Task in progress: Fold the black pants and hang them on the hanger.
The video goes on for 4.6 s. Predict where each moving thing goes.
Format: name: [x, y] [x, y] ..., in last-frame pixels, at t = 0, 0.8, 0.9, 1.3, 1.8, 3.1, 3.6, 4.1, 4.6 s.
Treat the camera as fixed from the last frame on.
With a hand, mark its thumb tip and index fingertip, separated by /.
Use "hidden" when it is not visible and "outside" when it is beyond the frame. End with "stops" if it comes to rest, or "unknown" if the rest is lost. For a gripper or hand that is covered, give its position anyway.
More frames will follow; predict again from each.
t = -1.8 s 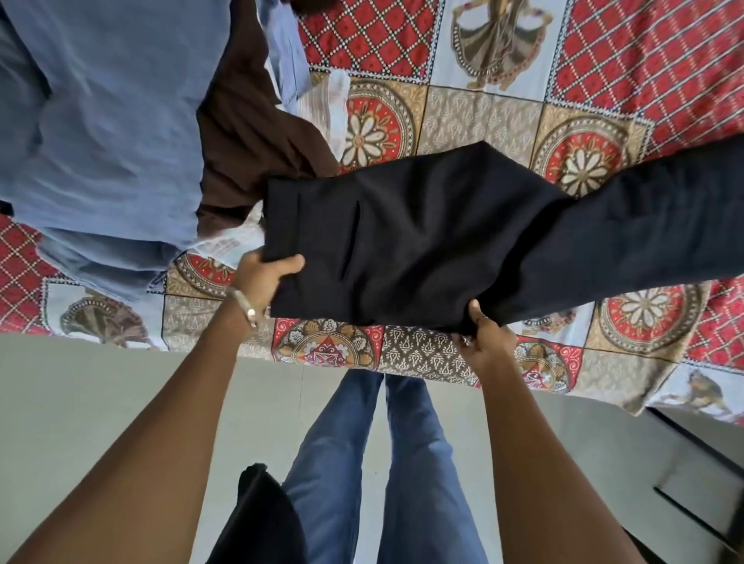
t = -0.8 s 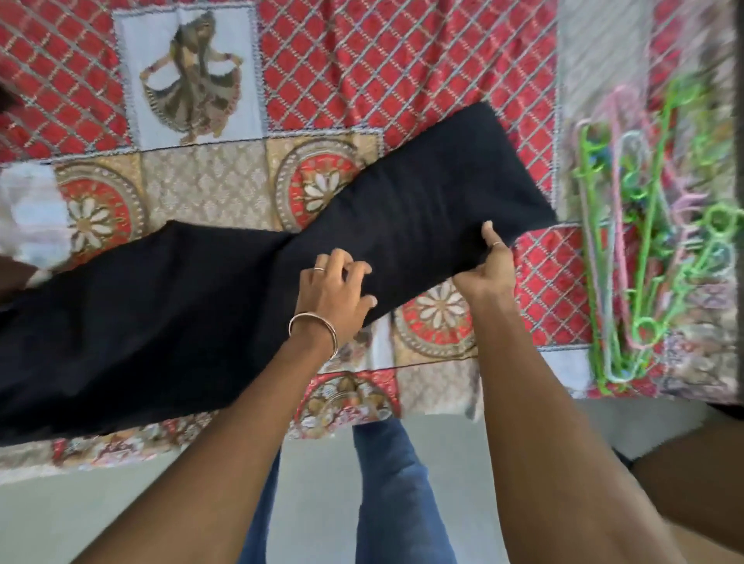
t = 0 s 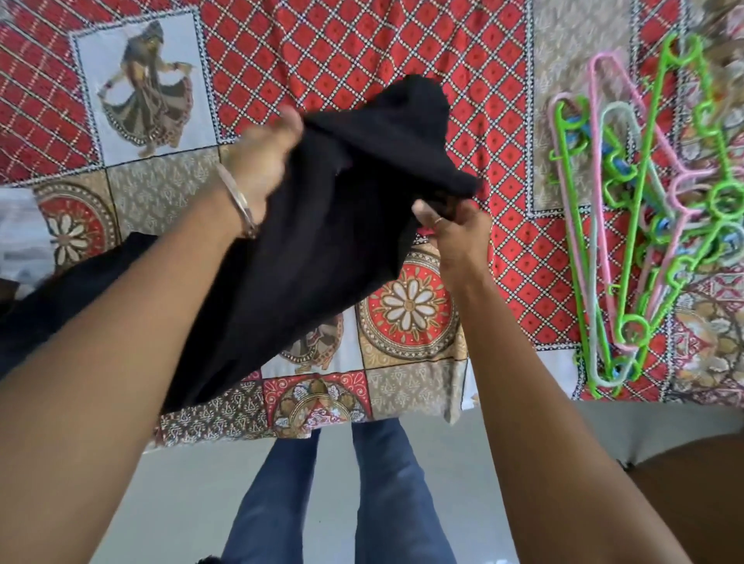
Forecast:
black pants: [250, 297] [205, 306] [209, 312] [220, 307] [244, 319] [247, 314] [253, 308] [192, 357] [247, 333]
left hand: [290, 95]/[307, 133] [356, 285]/[366, 237] [373, 293]/[396, 239] [417, 379]/[431, 346] [380, 324]/[384, 273] [353, 265]/[346, 228] [188, 243]/[168, 238] [222, 268]/[211, 248] [302, 342]/[316, 339]
right hand: [417, 206]/[425, 201] [439, 199]/[452, 187] [468, 208]/[517, 168] [565, 289]/[586, 293] [604, 309]/[596, 315] [531, 337]/[542, 346] [388, 308]/[403, 298] [338, 325]/[344, 322] [364, 324]/[397, 302]

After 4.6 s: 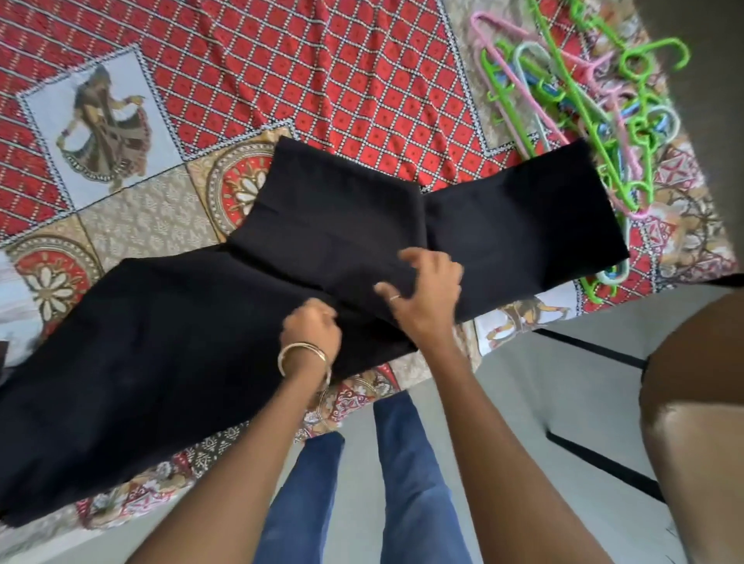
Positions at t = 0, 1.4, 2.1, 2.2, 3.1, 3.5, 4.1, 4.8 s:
black pants: [267, 320] [302, 309] [320, 296] [313, 302] [295, 304] [222, 339] [198, 353] [186, 352]
left hand: [321, 320]/[334, 315] [410, 222]/[400, 200] [449, 269]/[452, 237] [450, 285]/[462, 237] [397, 297]/[400, 297] [28, 418]/[93, 393] [55, 482]/[44, 461] [56, 471]/[98, 482]
right hand: [377, 281]/[402, 253] [582, 201]/[601, 208] [540, 212]/[539, 196] [485, 268]/[482, 239] [507, 254]/[529, 248] [191, 448]/[175, 424] [205, 408]/[225, 380] [265, 369]/[313, 374]

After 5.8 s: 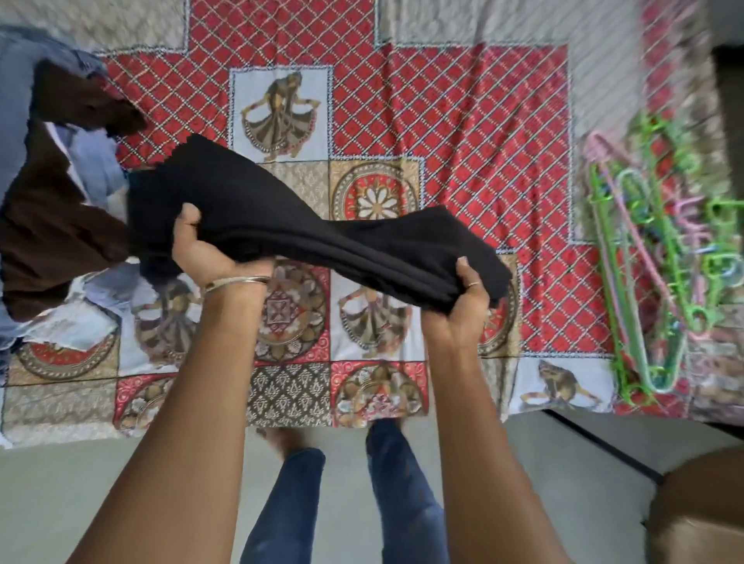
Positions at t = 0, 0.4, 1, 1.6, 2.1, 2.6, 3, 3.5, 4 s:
black pants: [320, 242] [403, 217] [409, 252] [411, 253] [394, 250] [394, 250] [394, 250] [394, 250] [401, 251]
green plastic hanger: [674, 219] [674, 219] [674, 219] [674, 219] [674, 219] [701, 207] [739, 192] [498, 168] [402, 260]
left hand: [204, 203]/[217, 177] [309, 248]/[325, 246] [350, 297]/[344, 317] [350, 305]/[357, 225] [439, 240]/[431, 229] [586, 238]/[580, 234] [613, 204]/[614, 202] [552, 149]/[548, 147] [395, 238]/[395, 244]
right hand: [448, 257]/[447, 251] [547, 268]/[539, 270] [544, 306]/[548, 321] [422, 302]/[434, 244] [573, 263]/[571, 254] [735, 270]/outside outside [549, 270]/[555, 268] [538, 291]/[557, 297]

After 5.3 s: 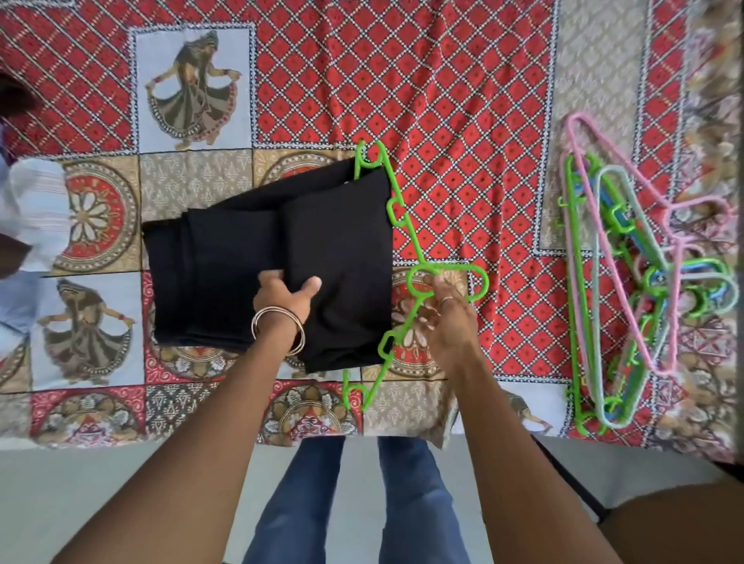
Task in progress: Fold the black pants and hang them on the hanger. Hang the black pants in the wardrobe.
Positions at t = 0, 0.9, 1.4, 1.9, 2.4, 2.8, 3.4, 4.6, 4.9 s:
black pants: [279, 267] [267, 270] [273, 268] [271, 264] [274, 256] [468, 411] hidden hidden hidden
green plastic hanger: [407, 279] [332, 269] [340, 270] [340, 259] [212, 202] hidden hidden hidden hidden
left hand: [315, 279]/[284, 277] [170, 262]/[169, 286] [184, 275]/[162, 268] [189, 290]/[157, 281] [39, 148]/[20, 83] unknown
right hand: [433, 278]/[420, 279] [374, 262]/[359, 265] [387, 268]/[366, 272] [391, 253]/[369, 257] [233, 178]/[192, 206] unknown

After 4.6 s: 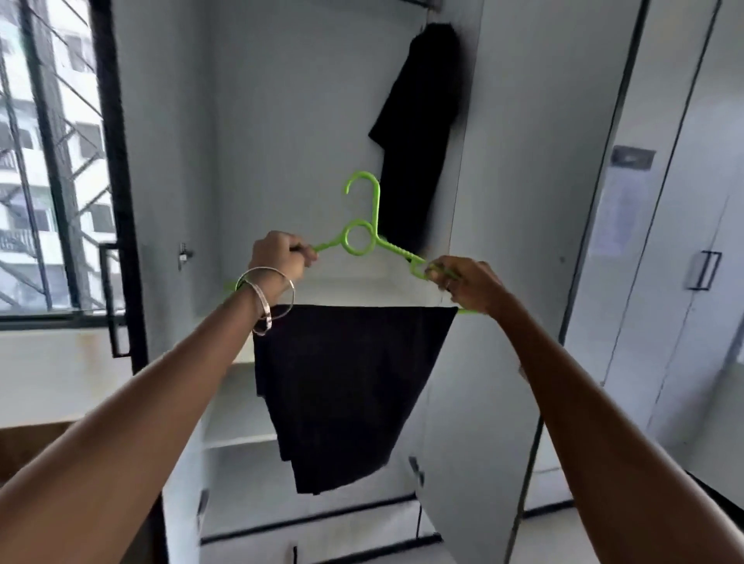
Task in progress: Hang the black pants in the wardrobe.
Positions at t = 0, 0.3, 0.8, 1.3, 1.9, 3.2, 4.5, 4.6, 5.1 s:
black pants: [343, 384] [332, 301] [316, 152] [279, 91] [237, 59] [225, 50] hidden hidden hidden
green plastic hanger: [358, 265] [334, 197] [306, 77] [277, 16] outside outside hidden hidden hidden
left hand: [308, 256]/[316, 256] [300, 193]/[302, 196] [245, 75]/[243, 55] [222, 10]/outside outside [187, 12]/outside outside outside unknown
right hand: [426, 276]/[421, 273] [400, 199]/[399, 197] [345, 67]/[344, 74] [309, 7]/[301, 7] outside [227, 2]/outside [122, 327]/[98, 327] outside unknown

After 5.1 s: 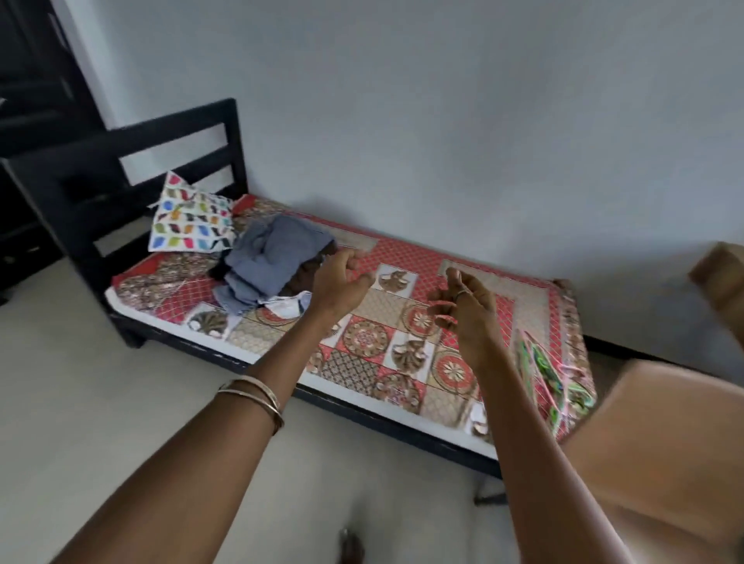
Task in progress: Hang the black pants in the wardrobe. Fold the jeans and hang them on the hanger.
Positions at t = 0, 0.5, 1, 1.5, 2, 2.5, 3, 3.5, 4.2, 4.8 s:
grey-blue jeans: [270, 256] [270, 256] [270, 256] [274, 251] [262, 240] [263, 249] [252, 236] [258, 165] [337, 93] [387, 102]
left hand: [374, 273]/[365, 255] [304, 221]/[293, 218] [261, 225]/[262, 226] [254, 230]/[256, 225] [274, 191]/[270, 197] [258, 223]/[261, 224] [272, 210]/[262, 200] [273, 107]/[271, 104] outside outside
right hand: [452, 273]/[443, 276] [366, 220]/[360, 223] [314, 218]/[310, 220] [306, 231]/[313, 239] [266, 218]/[262, 212] [290, 230]/[291, 231] [265, 192]/[267, 191] [302, 198]/[307, 197] [402, 72]/[411, 69] [471, 52]/[471, 50]

